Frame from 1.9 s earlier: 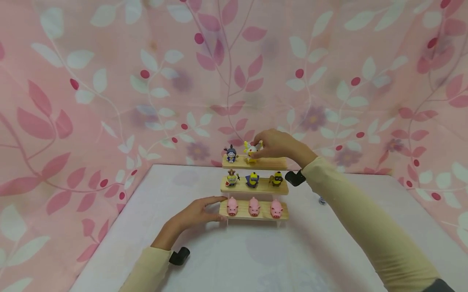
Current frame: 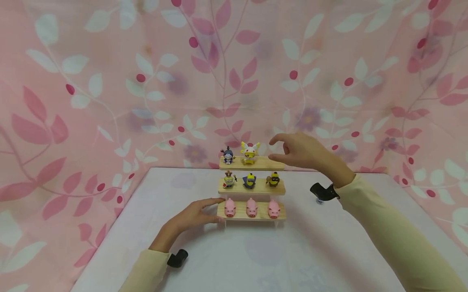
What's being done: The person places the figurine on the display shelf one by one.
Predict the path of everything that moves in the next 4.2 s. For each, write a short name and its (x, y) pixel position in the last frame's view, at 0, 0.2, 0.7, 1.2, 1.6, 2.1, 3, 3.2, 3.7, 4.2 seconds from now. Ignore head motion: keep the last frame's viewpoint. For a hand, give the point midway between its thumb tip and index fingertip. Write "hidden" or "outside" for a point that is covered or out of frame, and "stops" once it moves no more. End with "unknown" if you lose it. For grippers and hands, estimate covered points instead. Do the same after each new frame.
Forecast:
small blue figurine: (319, 199) (319, 199) (319, 199) (319, 199) (319, 199) (319, 199) (321, 197) (322, 197) (321, 191) (316, 183)
right hand: (268, 154) (270, 158) (279, 168) (292, 180) (301, 187) (315, 193) (321, 202) (322, 201) (321, 195) (315, 186)

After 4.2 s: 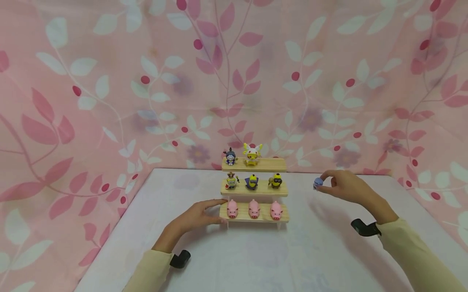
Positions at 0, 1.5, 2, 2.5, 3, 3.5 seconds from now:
small blue figurine: (318, 184) (286, 155) (279, 156) (276, 157) stops
right hand: (317, 188) (286, 159) (278, 159) (275, 160) stops

